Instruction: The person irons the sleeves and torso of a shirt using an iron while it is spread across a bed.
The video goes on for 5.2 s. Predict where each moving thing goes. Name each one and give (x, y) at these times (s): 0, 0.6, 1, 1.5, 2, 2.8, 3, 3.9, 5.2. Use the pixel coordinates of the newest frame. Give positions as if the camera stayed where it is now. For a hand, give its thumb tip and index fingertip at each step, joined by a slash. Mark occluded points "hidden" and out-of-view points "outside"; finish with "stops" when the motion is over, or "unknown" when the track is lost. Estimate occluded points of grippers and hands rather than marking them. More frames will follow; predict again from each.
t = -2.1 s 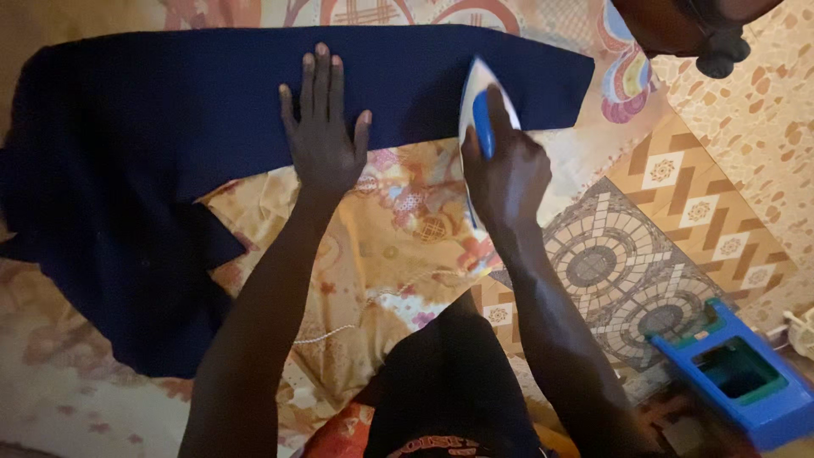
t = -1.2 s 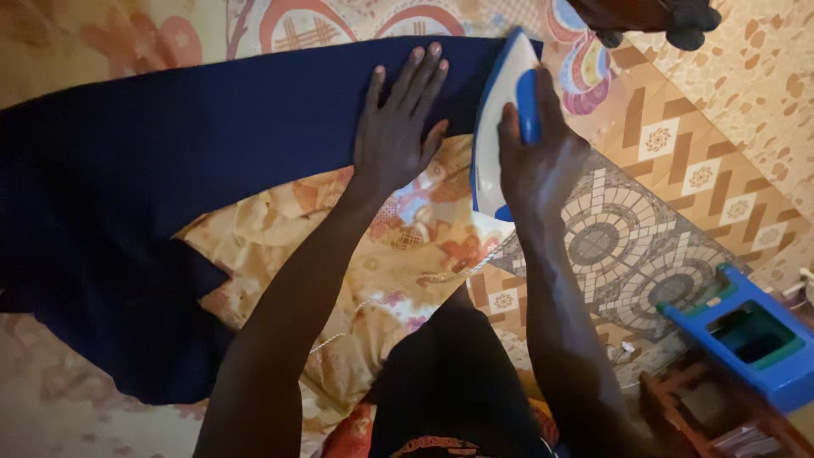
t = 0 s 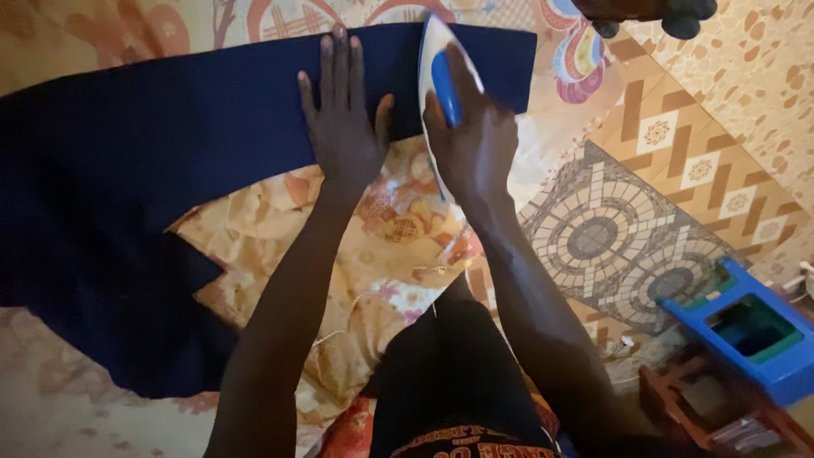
blue and white iron: (446, 102) (428, 113) (406, 80) (404, 59) (254, 23) (118, 65) (31, 60) (66, 51) outside
left hand: (387, 95)/(346, 44) (335, 81)/(279, 41) (306, 81)/(244, 53) (252, 87)/(188, 71) (230, 92)/(167, 84) (175, 128)/(150, 125) (176, 127)/(156, 122) (160, 128)/(133, 127) outside
right hand: (432, 101)/(458, 53) (411, 107)/(426, 56) (396, 94)/(397, 41) (386, 111)/(348, 69) (258, 44)/outside (117, 107)/(69, 66) (3, 76)/outside (39, 59)/outside outside

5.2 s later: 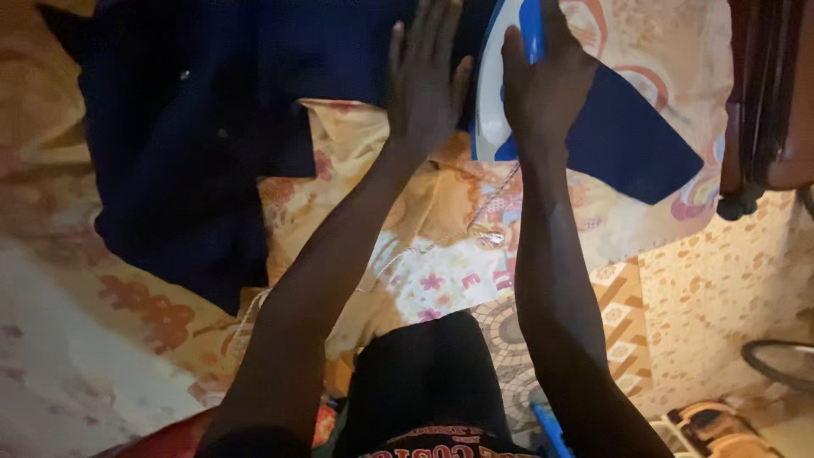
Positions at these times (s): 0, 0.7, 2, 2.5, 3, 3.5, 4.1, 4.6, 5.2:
blue and white iron: (511, 70) (600, 127) (301, 299) (244, 344) (50, 351) (52, 344) stops
navy long-sleeved shirt: (261, 76) (261, 76) (261, 76) (261, 76) (261, 76) (261, 76) (272, 34) (257, 104) (202, 421)
left hand: (461, 59)/(445, 4) (475, 61)/(456, 1) (383, 320)/(377, 312) (375, 323)/(370, 312) (362, 310)/(356, 301) (319, 309)/(305, 296) (317, 287)/(308, 273) (294, 240)/(280, 214) unknown
right hand: (511, 45)/(542, 9) (607, 94)/(647, 65) (339, 292)/(326, 273) (305, 337)/(288, 314) (124, 334)/(112, 316) (196, 285)/(174, 255) outside (357, 118)/(359, 107) (352, 422)/(208, 296)

